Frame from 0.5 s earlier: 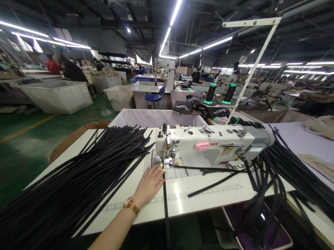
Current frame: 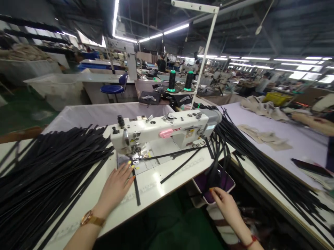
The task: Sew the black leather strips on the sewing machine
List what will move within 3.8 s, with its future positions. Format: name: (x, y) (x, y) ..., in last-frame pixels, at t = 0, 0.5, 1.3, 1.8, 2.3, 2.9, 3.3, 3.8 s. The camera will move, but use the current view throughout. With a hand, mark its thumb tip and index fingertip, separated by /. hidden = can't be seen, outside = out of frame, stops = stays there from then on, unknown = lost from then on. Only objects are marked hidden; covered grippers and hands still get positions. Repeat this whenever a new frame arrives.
black leather strip: (136, 187) (134, 176) hidden hidden hidden hidden hidden hidden
black leather strip: (201, 194) hidden hidden hidden (137, 196) (134, 187) (136, 188) (136, 189)
left hand: (133, 178)/(133, 168) (133, 177)/(133, 167) (132, 174)/(133, 165) (131, 174)/(133, 164) (124, 171)/(126, 164) (127, 173)/(132, 165) stops
right hand: (210, 192)/(209, 194) (203, 199)/(198, 197) unknown

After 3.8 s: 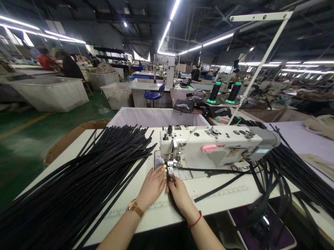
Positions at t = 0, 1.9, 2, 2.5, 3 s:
black leather strip: (172, 199) (171, 191) (171, 196) (173, 203) (174, 208)
small metal thread snips: (172, 178) (184, 198) (172, 186) (160, 173) (156, 172)
left hand: (164, 179)/(168, 171) (156, 160)/(157, 161) (154, 164)/(155, 165) (150, 166)/(152, 169) (151, 167)/(150, 169)
right hand: (170, 183)/(167, 183) (182, 199)/(182, 204) (174, 183)/(172, 190) (157, 166)/(157, 170) (156, 165)/(159, 169)

